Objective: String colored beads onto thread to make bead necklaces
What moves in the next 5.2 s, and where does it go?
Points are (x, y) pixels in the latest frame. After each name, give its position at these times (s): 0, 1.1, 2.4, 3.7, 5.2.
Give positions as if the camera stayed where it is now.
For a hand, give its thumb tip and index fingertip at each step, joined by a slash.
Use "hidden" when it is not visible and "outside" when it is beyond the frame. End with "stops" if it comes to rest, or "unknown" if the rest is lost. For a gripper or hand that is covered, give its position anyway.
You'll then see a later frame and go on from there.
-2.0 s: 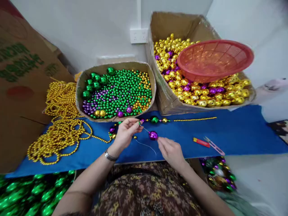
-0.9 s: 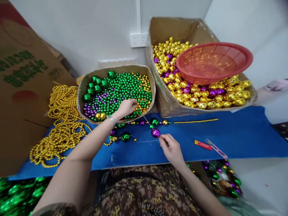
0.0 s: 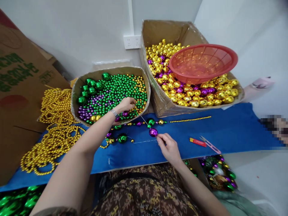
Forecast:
long beading needle with thread: (144, 119) (143, 121) (139, 123) (151, 139) (143, 122)
large purple bead: (153, 132) (152, 133) (149, 135) (148, 136) (151, 135)
small green bead: (149, 126) (148, 127) (144, 129) (145, 131) (148, 129)
small purple bead: hidden hidden (134, 116) (142, 127) hidden
left hand: (134, 105)/(135, 105) (129, 110)/(130, 109) (133, 115)/(133, 113) (141, 123)/(143, 121) (126, 116)/(129, 112)
right hand: (158, 137)/(156, 138) (157, 137)/(155, 139) (155, 139)/(153, 140) (153, 140)/(150, 141) (156, 140)/(154, 141)

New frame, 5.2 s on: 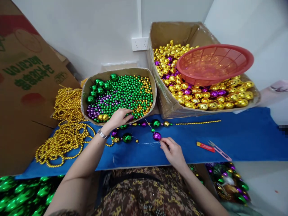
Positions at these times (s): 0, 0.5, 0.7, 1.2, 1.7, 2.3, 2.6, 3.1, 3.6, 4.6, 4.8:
long beading needle with thread: (148, 123) (150, 124) (149, 124) (144, 127) (144, 128) (144, 129) (150, 134) (152, 135) (147, 119) (142, 122) (142, 122)
small green bead: (153, 130) (155, 130) (153, 131) (148, 133) (148, 133) (147, 133) (147, 132) (150, 133) (155, 130) (151, 133) (151, 132)
large gold bead: (106, 117) (111, 115) (114, 114) (119, 112) (135, 117) (137, 120) (143, 126) (146, 127) (151, 124) (146, 127) (146, 127)
left hand: (132, 116)/(135, 112) (126, 110)/(128, 108) (111, 108)/(113, 108) (119, 111)/(120, 108) (132, 113)/(136, 115) (135, 118)/(138, 116) (142, 126)/(143, 121) (144, 126)/(146, 120) (134, 109)/(134, 108) (137, 116)/(137, 115) (138, 116)/(137, 115)
right hand: (161, 142)/(159, 142) (162, 142)/(160, 142) (161, 142)/(160, 142) (158, 143)/(156, 144) (159, 144)/(156, 144) (158, 143)/(155, 143) (157, 142)/(156, 143) (158, 141)/(157, 135) (162, 140)/(162, 134) (160, 142)/(160, 136) (160, 142)/(159, 136)

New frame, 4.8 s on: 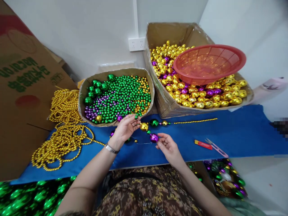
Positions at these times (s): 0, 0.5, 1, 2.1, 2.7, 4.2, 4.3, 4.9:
long beading needle with thread: (140, 122) (145, 126) (160, 131) (230, 118) (206, 114) (193, 121) (194, 121) (196, 121)
large purple bead: (154, 137) (156, 138) (158, 141) hidden (136, 141) stops
small green bead: (149, 132) (151, 134) hidden hidden (142, 142) stops
large gold bead: (144, 127) (147, 129) (158, 135) hidden (148, 142) stops
small green bead: (136, 117) (144, 124) hidden (155, 142) (155, 142) hidden hidden (156, 137)
left hand: (136, 116)/(135, 116) (143, 125)/(142, 122) (159, 127)/(160, 127) (153, 142)/(154, 138) (135, 143)/(137, 134) (162, 155)/(166, 149) (163, 155)/(167, 150) (158, 139)/(158, 136)
right hand: (158, 141)/(158, 136) (158, 139)/(158, 136) (162, 135)/(159, 129) (217, 128)/(211, 130) (202, 127)/(197, 127) (192, 135)/(188, 131) (192, 136)/(189, 131) (190, 136)/(186, 132)

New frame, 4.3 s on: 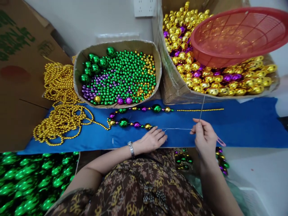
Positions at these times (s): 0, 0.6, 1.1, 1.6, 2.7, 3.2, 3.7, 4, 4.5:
long beading needle with thread: (202, 109) (205, 109) (195, 110) (189, 113) (184, 111) (184, 115) (156, 106) (152, 108) (159, 120)
left hand: (162, 140)/(167, 136) (159, 125)/(160, 122) (161, 124)/(161, 120) (162, 126)/(161, 122) (160, 126)/(161, 123) (160, 127)/(161, 126) (158, 119)/(156, 118) (159, 121)/(157, 120) (143, 107)/(142, 102)
right hand: (198, 123)/(194, 118) (196, 124)/(191, 119) (174, 120)/(172, 117) (166, 120)/(164, 120) (164, 120)/(163, 121) (167, 120)/(164, 118) (163, 124)/(163, 120) (156, 125)/(157, 125) (165, 132)/(163, 130)

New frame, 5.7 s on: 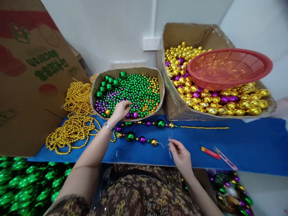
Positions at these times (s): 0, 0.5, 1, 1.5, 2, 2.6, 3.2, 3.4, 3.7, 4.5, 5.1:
long beading needle with thread: (172, 130) (168, 132) (166, 132) (170, 132) (173, 131) (154, 131) (154, 131) (154, 131) (157, 127) (163, 127) (163, 128)
small purple bead: hidden hidden hidden hidden hidden (137, 112) (146, 120) (147, 121) (165, 137) (169, 137) (169, 137)
left hand: (130, 107)/(132, 104) (108, 104)/(109, 100) (120, 107)/(121, 106) (126, 110)/(128, 109) (127, 110)/(125, 109) (138, 112)/(139, 110) (145, 120)/(146, 116) (148, 123)/(149, 118) (148, 116)/(149, 111) (140, 101)/(141, 101) (140, 116)/(142, 112)
right hand: (170, 144)/(168, 140) (167, 145)/(165, 141) (167, 145)/(164, 141) (170, 145)/(167, 141) (172, 145)/(170, 140) (164, 144)/(160, 141) (165, 144)/(161, 140) (165, 144)/(161, 140) (167, 142)/(164, 139) (172, 142)/(169, 140) (171, 142)/(168, 139)

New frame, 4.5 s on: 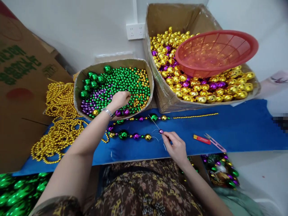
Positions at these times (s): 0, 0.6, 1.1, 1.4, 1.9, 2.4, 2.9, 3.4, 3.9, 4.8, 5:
long beading needle with thread: (154, 122) (154, 123) (153, 123) (149, 124) (145, 123) (141, 124) (143, 126) (147, 130) (141, 118) (144, 115) (143, 115)
small purple bead: (161, 131) (161, 132) (159, 131) (155, 131) (152, 130) (148, 131) (149, 131) (148, 131) (154, 132) (157, 131) (156, 131)
large green bead: hidden hidden hidden hidden hidden (125, 111) (133, 117) (142, 126) (149, 127) (151, 125) (150, 124)
left hand: (129, 97)/(130, 97) (130, 114)/(132, 109) (105, 100)/(105, 96) (93, 94)/(89, 89) (105, 86)/(98, 81) (121, 106)/(128, 106) (134, 120)/(134, 110) (144, 131)/(143, 118) (137, 116)/(139, 109) (138, 103)/(140, 101) (137, 108)/(139, 106)
right hand: (164, 136)/(161, 134) (163, 136)/(160, 134) (161, 136)/(159, 134) (158, 136)/(156, 134) (156, 133)/(153, 131) (153, 135)/(149, 133) (153, 135)/(150, 132) (152, 135)/(150, 132) (157, 135)/(156, 128) (160, 134)/(158, 127) (159, 134)/(157, 126)

